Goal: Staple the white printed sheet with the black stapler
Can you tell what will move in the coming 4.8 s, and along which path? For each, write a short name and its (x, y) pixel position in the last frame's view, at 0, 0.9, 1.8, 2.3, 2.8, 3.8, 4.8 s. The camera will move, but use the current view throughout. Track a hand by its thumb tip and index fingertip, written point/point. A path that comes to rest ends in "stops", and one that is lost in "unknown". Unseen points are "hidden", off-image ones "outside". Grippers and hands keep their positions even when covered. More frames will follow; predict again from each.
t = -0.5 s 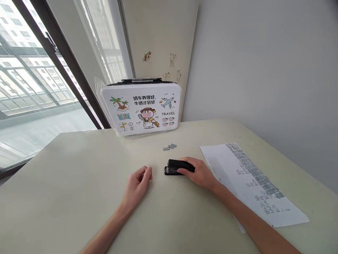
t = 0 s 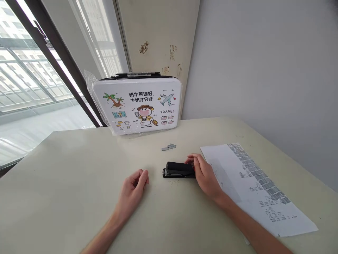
black stapler: (179, 170) (179, 171) (177, 175) (172, 186) (177, 175) (177, 172) (176, 172)
silver staple strip: hidden hidden hidden (147, 181) (139, 182) (146, 192) (152, 193)
left hand: (148, 170)/(144, 186) (142, 169)/(140, 186) (136, 169)/(143, 166) (141, 173)/(153, 169) (143, 173)/(146, 174) (159, 188)/(158, 172) (149, 175)/(162, 175)
right hand: (195, 158)/(187, 160) (195, 159)/(189, 160) (181, 180)/(176, 173) (177, 193)/(161, 197) (185, 181)/(172, 178) (179, 177)/(175, 169) (171, 191)/(168, 174)

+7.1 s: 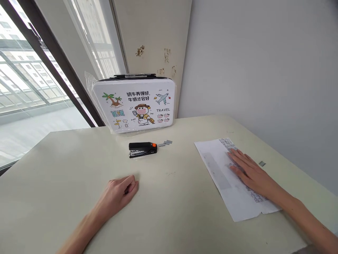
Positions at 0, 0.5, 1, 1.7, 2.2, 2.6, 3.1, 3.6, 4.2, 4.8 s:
black stapler: (143, 149) (143, 149) (143, 149) (143, 149) (143, 151) (144, 152) (184, 159) (208, 175) stops
white printed sheet: (234, 178) (224, 187) (155, 215) (145, 222) (144, 207) stops
left hand: (135, 185)/(125, 193) (136, 182)/(126, 193) (143, 189)/(143, 171) (137, 186)/(137, 172) (133, 180)/(133, 176) (133, 179)/(134, 176) (136, 181)/(134, 177) (133, 177)/(132, 173) (176, 179)/(175, 176) (186, 180)/(181, 179)
right hand: (233, 169)/(228, 154) (219, 180)/(216, 160) (155, 208)/(159, 180) (164, 183)/(162, 167) (149, 154)/(147, 141) (146, 153)/(145, 148) (189, 162)/(189, 156) (214, 176)/(211, 171) (221, 162)/(211, 163) (214, 171)/(209, 169)

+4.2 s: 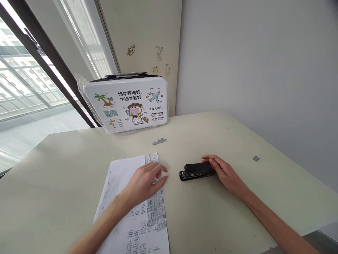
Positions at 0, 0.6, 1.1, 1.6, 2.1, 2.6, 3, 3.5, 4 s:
silver staple strip: (156, 143) (156, 143) (155, 142) (176, 173) stops
left hand: (166, 176)/(165, 174) (176, 178)/(172, 176) (157, 144)/(155, 141) (173, 172)/(175, 169) (175, 175)/(177, 173) (176, 174)/(177, 173) stops
right hand: (211, 159)/(202, 160) (204, 167)/(200, 166) stops

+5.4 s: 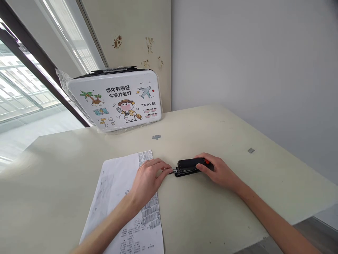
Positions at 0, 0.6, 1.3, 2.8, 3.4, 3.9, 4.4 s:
black stapler: (193, 167) (193, 167) (193, 167) (191, 181) (188, 193) (186, 195) (183, 196)
white printed sheet: (125, 202) (125, 202) (125, 202) (121, 221) (127, 227) (146, 204) (152, 193)
left hand: (171, 168)/(171, 172) (168, 173)/(171, 171) (168, 174)/(169, 170) outside/(143, 228) outside/(165, 248) (151, 242)/(183, 222) (160, 229)/(186, 209)
right hand: (197, 163)/(195, 164) (197, 163)/(195, 164) (197, 163)/(195, 163) (191, 184)/(190, 176) (190, 184)/(186, 182) (169, 177)/(168, 166) (164, 182)/(166, 168)

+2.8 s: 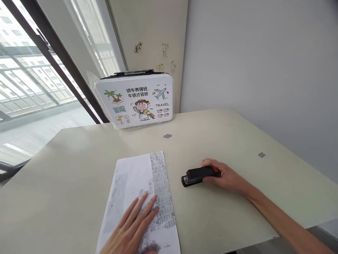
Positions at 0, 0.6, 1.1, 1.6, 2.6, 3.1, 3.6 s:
black stapler: (201, 176) (199, 185) (198, 187) (195, 187) (193, 188) (194, 187) (209, 180)
white printed sheet: (140, 203) (146, 208) (161, 191) (167, 183) (228, 155) stops
left hand: (156, 251)/(160, 210) (160, 250)/(180, 228) (163, 227)/(195, 211) (172, 217)/(197, 200) (181, 216)/(198, 194) stops
right hand: (202, 178)/(201, 172) (203, 177)/(197, 176) (183, 169)/(180, 161) (179, 173)/(177, 162) (177, 173)/(178, 164) (177, 173)/(178, 163) (179, 173)/(175, 163)

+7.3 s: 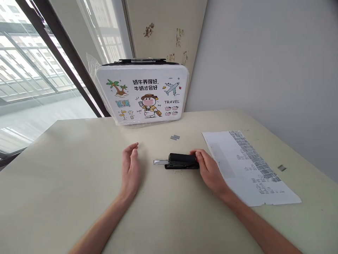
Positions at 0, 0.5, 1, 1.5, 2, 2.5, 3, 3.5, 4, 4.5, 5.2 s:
black stapler: (183, 162) (184, 162) (178, 170) (186, 161) (183, 160) (163, 143) (158, 138) stops
silver staple strip: hidden hidden (153, 172) (146, 169) (148, 171) (149, 173) (150, 170) (160, 165) (270, 152) (278, 158) (278, 158)
left hand: (135, 150)/(139, 146) (141, 151)/(150, 151) (151, 157)/(159, 157) (158, 163)/(157, 148) (164, 168)/(163, 154) (142, 155)/(153, 153) (141, 155)/(155, 150) (142, 154)/(156, 150) (143, 153)/(155, 150) (155, 159)/(146, 170) (172, 190)/(161, 192)
right hand: (198, 153)/(191, 155) (193, 168)/(188, 163) (192, 174)/(182, 176) (196, 168)/(192, 164) (190, 166)/(188, 160) (164, 146)/(167, 141) (157, 153)/(156, 146) (163, 163)/(163, 164) (266, 152)/(269, 157) (217, 165)/(214, 167) (180, 186)/(176, 188)

